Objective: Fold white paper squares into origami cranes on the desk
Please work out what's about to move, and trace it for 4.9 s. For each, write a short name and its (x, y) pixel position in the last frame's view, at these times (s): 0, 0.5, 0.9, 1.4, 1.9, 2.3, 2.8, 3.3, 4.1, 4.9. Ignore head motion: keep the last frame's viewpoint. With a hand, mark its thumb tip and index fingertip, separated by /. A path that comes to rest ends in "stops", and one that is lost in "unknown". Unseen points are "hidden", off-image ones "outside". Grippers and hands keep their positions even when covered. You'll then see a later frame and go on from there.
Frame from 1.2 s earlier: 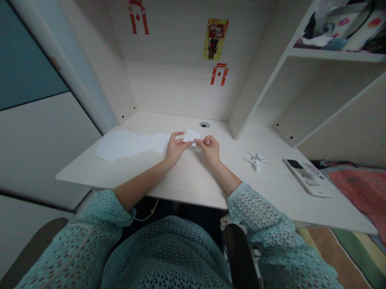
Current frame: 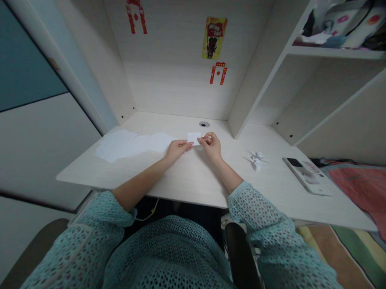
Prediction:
folded white origami paper: (194, 138) (194, 139) (193, 139) (193, 147) (189, 142) (189, 141) (188, 140) (191, 139) (191, 137) (190, 135)
left hand: (195, 143)/(193, 147) (194, 144)/(194, 147) (194, 144)/(192, 147) (195, 145)/(192, 153) (190, 138)/(185, 147) (189, 138)/(188, 139) (187, 137)/(185, 136) (191, 140)/(193, 133) (190, 138)/(191, 137) (189, 138)/(188, 137)
right hand: (199, 138)/(206, 138) (194, 144)/(198, 138) (198, 140)/(198, 136) (196, 141)/(197, 134) (193, 141)/(193, 146) (194, 142)/(195, 148) (189, 148)/(190, 139) (192, 144)/(193, 138) (194, 141)/(192, 138) (195, 140)/(195, 139)

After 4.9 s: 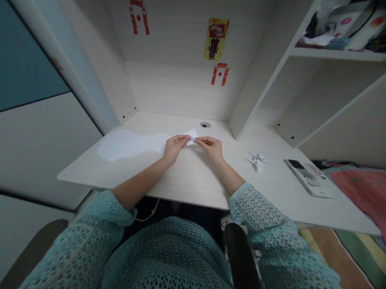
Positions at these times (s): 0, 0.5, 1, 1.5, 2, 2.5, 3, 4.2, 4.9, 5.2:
left hand: (190, 138)/(189, 138) (190, 139)/(189, 140) (189, 139)/(188, 139) (190, 139)/(186, 140) (190, 139)/(182, 142) (193, 143)/(183, 139) (192, 143)/(182, 141) (190, 141)/(180, 138) (189, 140)/(184, 136) (190, 141)/(185, 136)
right hand: (196, 141)/(196, 140) (197, 141)/(197, 139) (197, 142)/(197, 139) (196, 141)/(198, 139) (196, 142)/(198, 140) (197, 142)/(205, 143) (197, 142)/(205, 143) (194, 144)/(198, 141) (194, 142)/(193, 141) (196, 142)/(195, 140)

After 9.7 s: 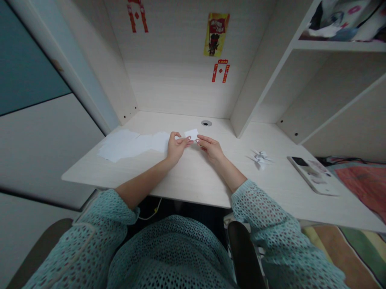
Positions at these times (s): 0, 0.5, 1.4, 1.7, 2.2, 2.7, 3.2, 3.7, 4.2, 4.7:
folded white origami paper: (192, 135) (192, 137) (194, 137) (194, 136) (192, 136) (194, 139) (195, 146) (196, 139) (195, 139) (198, 135)
left hand: (191, 138)/(181, 136) (195, 144)/(190, 135) (194, 142)/(191, 139) (194, 141)/(190, 137) (193, 140)/(188, 137) (193, 143)/(190, 137) (194, 144)/(189, 130) (195, 143)/(195, 137) stops

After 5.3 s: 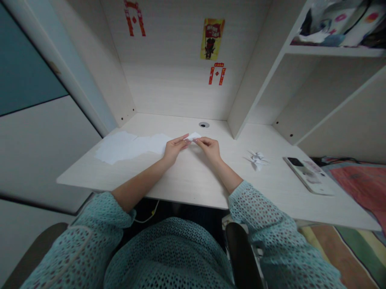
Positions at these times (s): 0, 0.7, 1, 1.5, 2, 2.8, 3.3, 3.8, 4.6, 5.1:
left hand: (188, 141)/(188, 135) (188, 141)/(190, 136) (189, 142)/(190, 137) (190, 142)/(190, 139) (189, 141)/(189, 139) (190, 141)/(189, 139) (193, 145)/(191, 141) (194, 146)/(192, 143) (193, 145)/(191, 139) (192, 147)/(191, 138)
right hand: (195, 141)/(194, 141) (196, 140)/(195, 140) (196, 140)/(196, 141) (194, 142)/(194, 141) (195, 142)/(194, 142) (194, 141)/(198, 140) (196, 142)/(207, 143) (195, 143)/(206, 144) (197, 141)/(200, 135) (194, 142)/(193, 143)

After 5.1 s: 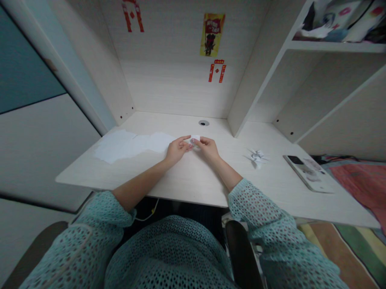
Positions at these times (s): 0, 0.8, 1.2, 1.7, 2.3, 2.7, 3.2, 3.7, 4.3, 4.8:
folded white origami paper: (194, 140) (194, 144) (195, 142) (194, 139) (189, 138) (189, 140) (189, 141) (189, 140) (188, 138) (186, 137)
left hand: (192, 145)/(191, 137) (192, 147)/(193, 150) (192, 147)/(192, 149) (193, 146)/(192, 142) (189, 138)/(187, 145) (187, 137)/(189, 144) (186, 137)/(188, 143) (186, 138)/(188, 143) (183, 134)/(185, 143) (191, 140)/(185, 135)

